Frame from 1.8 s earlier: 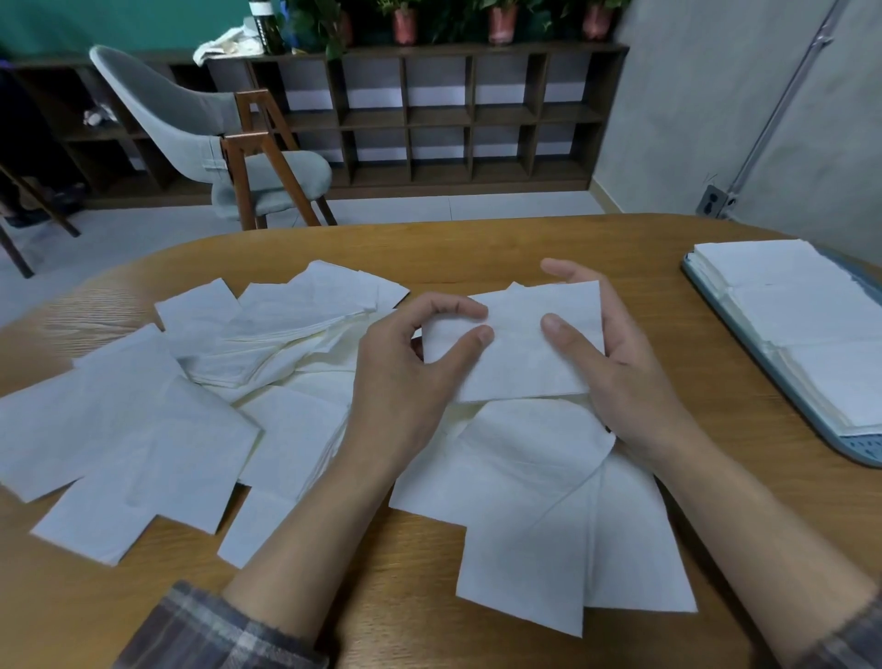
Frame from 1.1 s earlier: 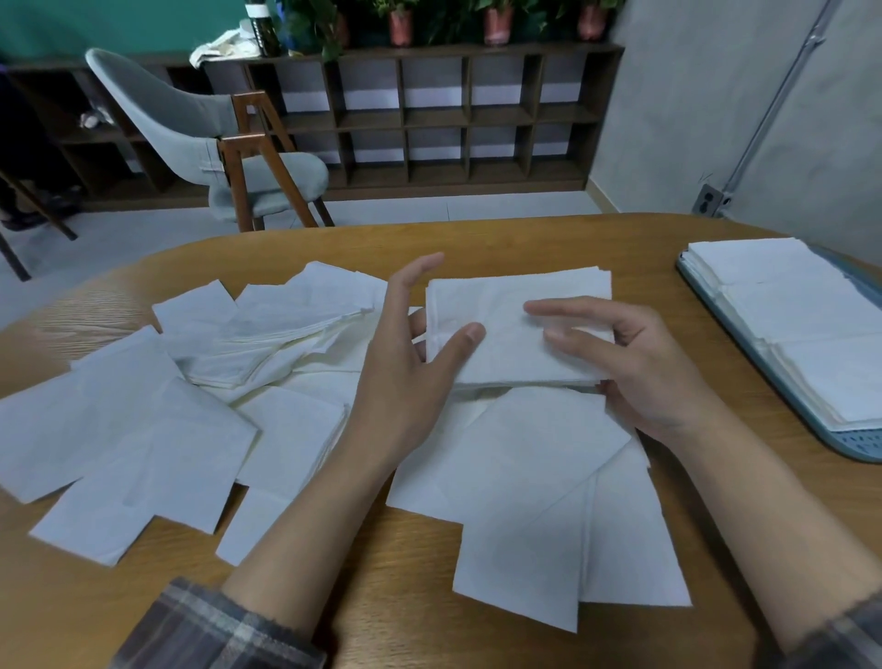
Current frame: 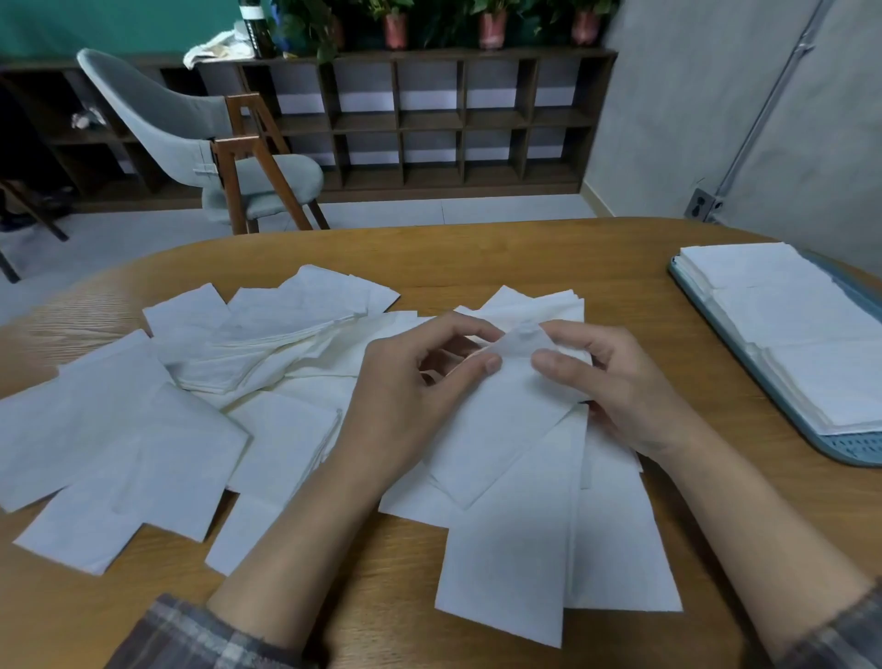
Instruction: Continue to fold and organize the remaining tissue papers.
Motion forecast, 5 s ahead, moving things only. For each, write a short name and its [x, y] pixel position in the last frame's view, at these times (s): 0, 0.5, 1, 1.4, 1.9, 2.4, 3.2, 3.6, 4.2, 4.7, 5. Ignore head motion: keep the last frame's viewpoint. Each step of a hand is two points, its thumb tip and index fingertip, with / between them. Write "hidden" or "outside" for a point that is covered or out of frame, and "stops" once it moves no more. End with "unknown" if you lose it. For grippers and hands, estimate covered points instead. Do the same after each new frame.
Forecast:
stack of white tissues: [544, 314] [505, 353] [513, 344] [503, 334] [527, 332] [526, 327] [516, 317] [505, 338] [520, 333] [501, 333] [517, 336]
white folded tissue: [503, 414] [494, 365] hidden hidden hidden hidden hidden hidden hidden hidden hidden
white folded tissue: [513, 538] [513, 538] [513, 538] [513, 538] [513, 538] [510, 526] [510, 361] hidden hidden hidden hidden
left hand: [495, 360]/[496, 344] [472, 338]/[431, 263] [475, 327]/[413, 255] [480, 340]/[434, 274] [503, 373]/[481, 306] [530, 445]/[522, 433] [433, 333]/[454, 335] [461, 337]/[462, 314] [487, 338]/[436, 270] [467, 337]/[426, 279] [483, 347]/[444, 276]
right hand: [529, 353]/[509, 348] [535, 344]/[520, 305] [537, 328]/[555, 254] [543, 332]/[549, 259] [542, 341]/[531, 306] [544, 339]/[533, 305] [552, 323]/[525, 320] [543, 340]/[547, 262] [549, 329]/[592, 230] [574, 355]/[540, 269] [548, 346]/[528, 307]

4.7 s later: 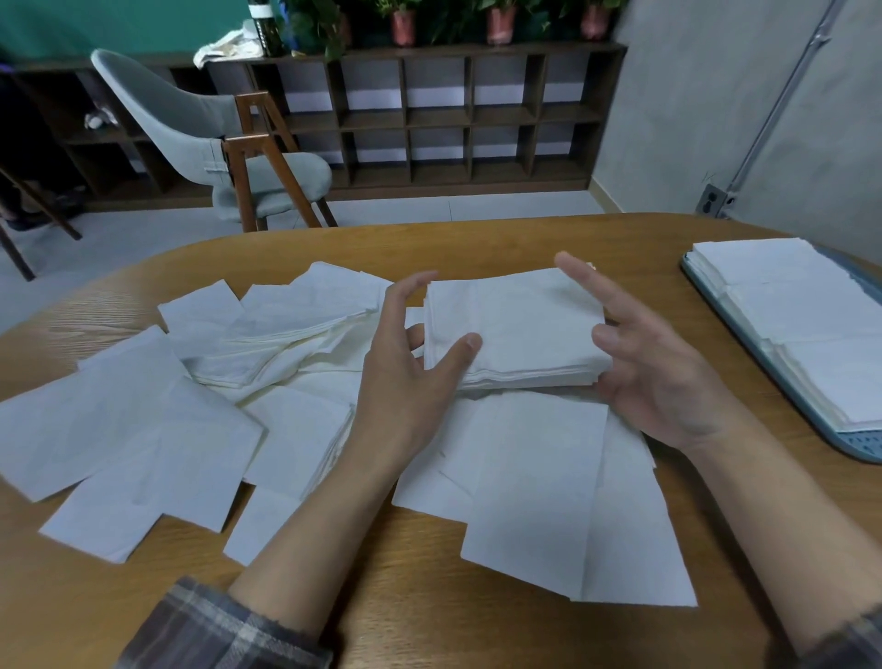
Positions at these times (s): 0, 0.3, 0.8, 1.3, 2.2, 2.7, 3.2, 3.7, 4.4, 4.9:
stack of white tissues: [514, 328] [530, 331] [545, 321] [543, 307] [525, 333] [539, 330] [533, 332] [540, 326] [542, 321] [542, 311]
white folded tissue: [535, 494] [535, 494] [532, 507] [561, 430] hidden hidden hidden hidden hidden hidden
white folded tissue: hidden hidden hidden hidden [511, 455] [511, 455] [511, 455] [536, 463] [536, 437] [535, 397]
left hand: [480, 332]/[439, 275] [496, 342]/[456, 271] [556, 434]/[569, 384] [519, 365]/[509, 359] [494, 345]/[496, 318] [497, 329]/[459, 274] [498, 338]/[468, 273] [563, 441]/[527, 390] [518, 380]/[519, 386] [502, 362]/[515, 352]
right hand: [589, 349]/[553, 264] [561, 341]/[540, 303] [566, 332]/[558, 287] [589, 309]/[555, 292] [559, 339]/[571, 251] [563, 326]/[605, 231] [559, 342]/[547, 315] [566, 335]/[552, 305] [568, 332]/[553, 306] [592, 308]/[532, 336]

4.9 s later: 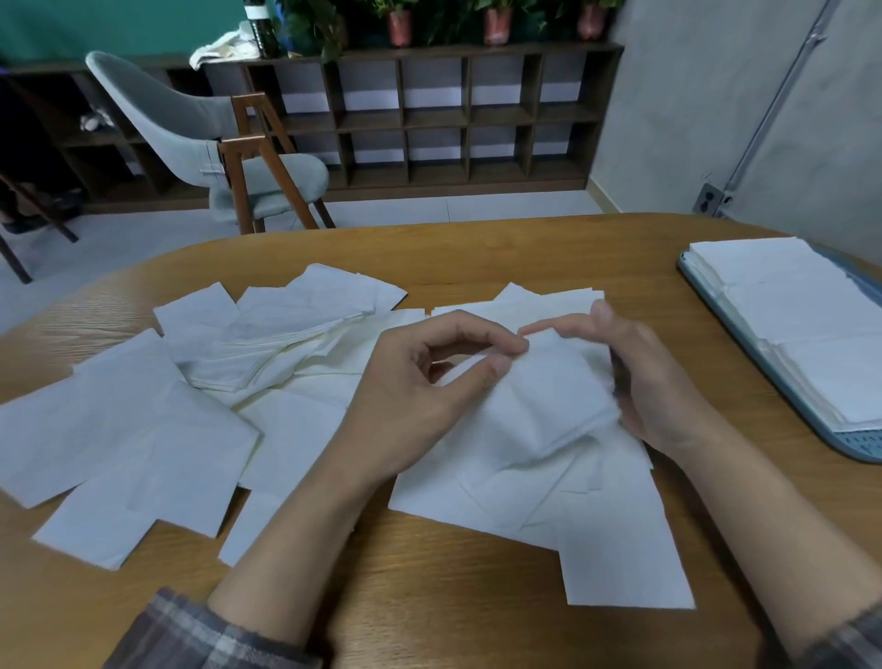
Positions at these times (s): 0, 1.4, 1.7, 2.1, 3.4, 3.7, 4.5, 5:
stack of white tissues: [537, 313] [519, 334] [521, 336] [528, 326] [528, 340] [516, 353] [504, 346] [523, 340]
white folded tissue: hidden [509, 464] [509, 464] [546, 454] [508, 358] [505, 358] hidden hidden
white folded tissue: hidden hidden hidden hidden [481, 482] [481, 482] [481, 482] [482, 528]
left hand: [497, 365]/[511, 355] [482, 330]/[444, 274] [486, 334]/[454, 268] [587, 483]/[562, 419] [494, 344]/[479, 306] [473, 333]/[456, 297] [476, 336]/[439, 273] [577, 536]/[548, 462]
right hand: [587, 310]/[528, 338] [556, 322]/[594, 230] [555, 339]/[538, 306] [554, 339]/[542, 308] [547, 335]/[530, 333] [542, 340]/[533, 275] [583, 356]/[529, 298] [546, 349]/[534, 315]

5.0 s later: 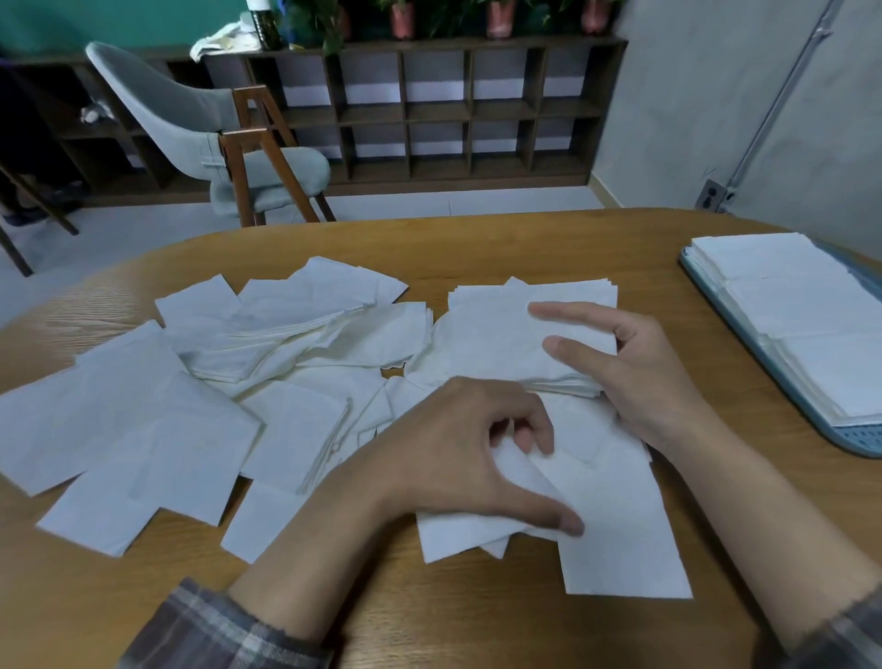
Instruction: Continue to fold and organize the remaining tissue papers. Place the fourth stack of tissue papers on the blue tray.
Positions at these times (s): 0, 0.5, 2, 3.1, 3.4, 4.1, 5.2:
stack of white tissues: [524, 332] [522, 327] [510, 344] [621, 311] [762, 286] [775, 310] [725, 268]
white folded tissue: [482, 517] [514, 433] hidden hidden hidden hidden hidden
left hand: [577, 525]/[548, 453] [515, 401]/[520, 411] [477, 317]/[461, 273] [629, 310]/[636, 271] [768, 293]/[763, 251] [784, 307]/[762, 282] [364, 383]/[367, 345]
right hand: [546, 341]/[535, 307] [551, 336]/[532, 317] [544, 322]/[574, 244] [667, 320]/[680, 261] [837, 297]/[847, 242] [851, 309]/[836, 281] [393, 361]/[378, 339]

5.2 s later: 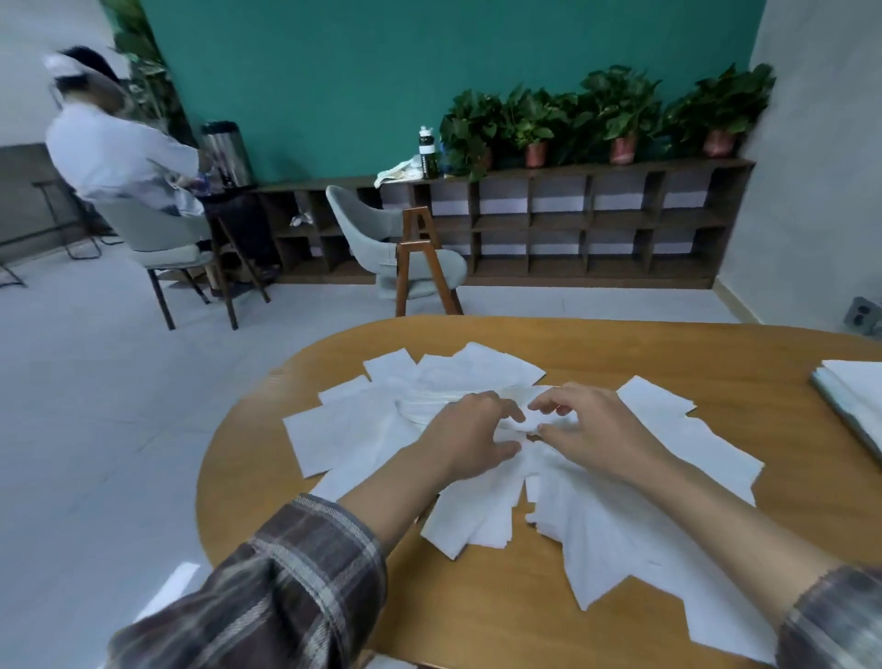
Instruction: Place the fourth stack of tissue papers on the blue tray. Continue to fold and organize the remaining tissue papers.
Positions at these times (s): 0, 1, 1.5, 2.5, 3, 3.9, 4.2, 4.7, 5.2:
flat white folded tissue: hidden [525, 409] [529, 410] [553, 401] [538, 397] [558, 413] [591, 421] [586, 422] [583, 389]
creased white tissue: [590, 538] [590, 538] [590, 538] [590, 538] [590, 538] [590, 538] [590, 538] [573, 513] [560, 447]
left hand: [518, 440]/[519, 413] [495, 393]/[500, 394] [501, 402]/[509, 398] [528, 389]/[532, 393] [514, 385]/[513, 378] [522, 388]/[523, 378] [579, 498]/[587, 476] [566, 459]/[568, 459] [531, 407]/[534, 412]
right hand: [540, 427]/[529, 410] [562, 429]/[557, 414] [558, 432]/[555, 416] [589, 383]/[593, 381] [556, 437]/[558, 386] [578, 412]/[572, 397] [615, 416]/[602, 411] [610, 415]/[596, 408] [596, 422]/[591, 398]

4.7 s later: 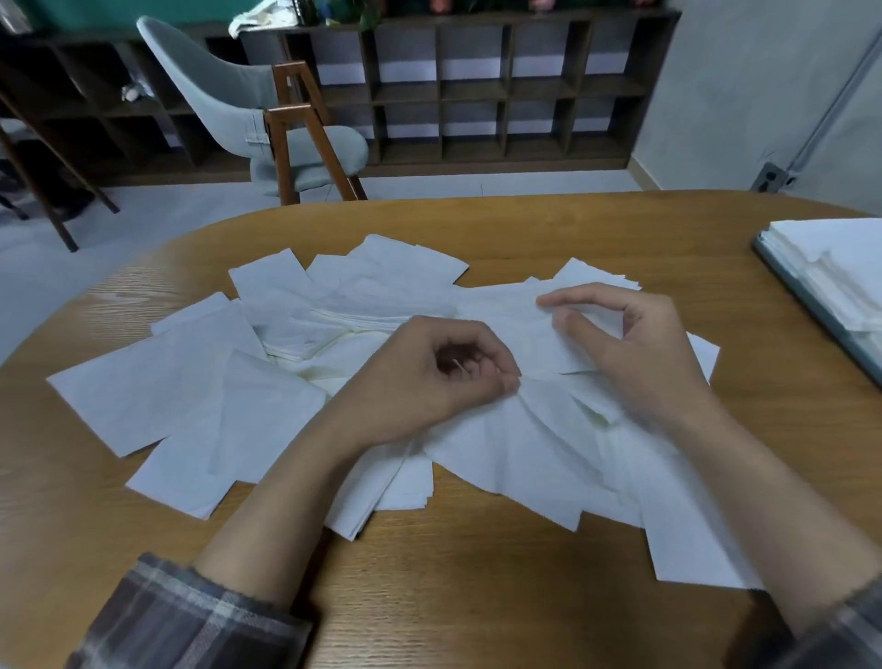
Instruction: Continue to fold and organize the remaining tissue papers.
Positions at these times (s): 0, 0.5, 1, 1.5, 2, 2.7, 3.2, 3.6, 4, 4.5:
flat white folded tissue: [531, 324] [531, 279] [526, 284] [549, 299] [582, 281] [605, 316] hidden hidden hidden hidden
creased white tissue: [517, 444] [500, 362] [481, 368] [501, 373] [530, 345] [510, 344] [527, 342] [514, 349] [518, 343] [526, 335]
left hand: [508, 380]/[510, 380] [456, 313]/[461, 320] [450, 320]/[439, 339] [475, 311]/[474, 316] [500, 327]/[499, 298] [474, 302]/[491, 314] [469, 296]/[479, 323] [472, 293]/[466, 313] [471, 301]/[458, 315] [475, 298]/[454, 281]
right hand: [560, 313]/[543, 304] [555, 327]/[540, 291] [520, 367]/[529, 289] [545, 323]/[547, 316] [582, 300]/[581, 314] [553, 314]/[540, 302] [553, 307]/[558, 326] [547, 311]/[567, 329] [551, 304]/[559, 322] [554, 321]/[541, 295]

